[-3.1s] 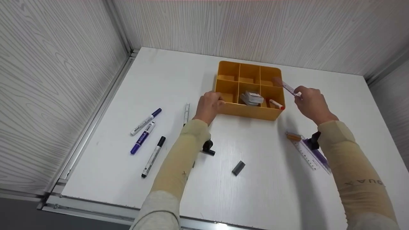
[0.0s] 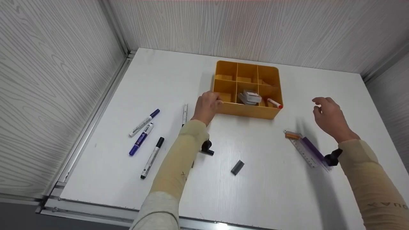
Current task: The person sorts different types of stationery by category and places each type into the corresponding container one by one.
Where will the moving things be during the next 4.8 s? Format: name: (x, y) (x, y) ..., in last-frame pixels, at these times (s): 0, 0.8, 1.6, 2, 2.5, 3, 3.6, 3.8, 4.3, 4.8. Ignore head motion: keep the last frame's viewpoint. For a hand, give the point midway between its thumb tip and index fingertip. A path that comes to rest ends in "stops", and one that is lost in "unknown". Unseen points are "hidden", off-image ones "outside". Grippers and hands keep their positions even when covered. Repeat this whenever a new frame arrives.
purple pen-like stick with clear end: (315, 152) (315, 152) (313, 149) (316, 135) (310, 117) (290, 103) (279, 106) (277, 105) stops
right hand: (311, 101) (312, 139) (314, 151) (319, 138) (311, 119) (292, 106) (281, 104) (279, 103) (277, 105) (276, 107)

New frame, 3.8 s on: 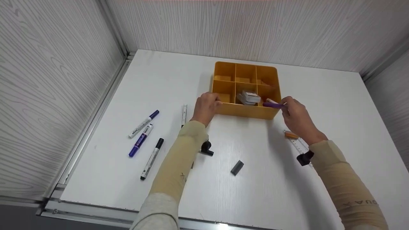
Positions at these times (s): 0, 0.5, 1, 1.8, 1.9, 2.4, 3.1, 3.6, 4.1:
small orange staple strip: (291, 135) (291, 135) (291, 135) (291, 135) (291, 135) (291, 135) (290, 134) (287, 121) (272, 103)
right hand: (278, 103) (275, 105) (274, 107) (289, 112) (291, 119) (289, 133) (288, 132) (288, 119) (274, 103)

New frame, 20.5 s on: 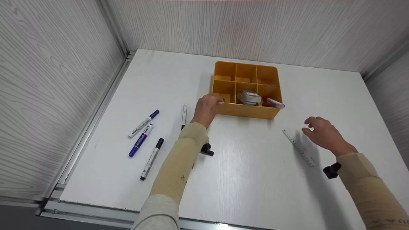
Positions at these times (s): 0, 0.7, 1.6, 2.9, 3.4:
narrow clear ruler with black markings: (298, 148) (297, 146) (296, 147) (309, 109) (293, 93)
right hand: (301, 125) (304, 154) (305, 159) (314, 120) (299, 101)

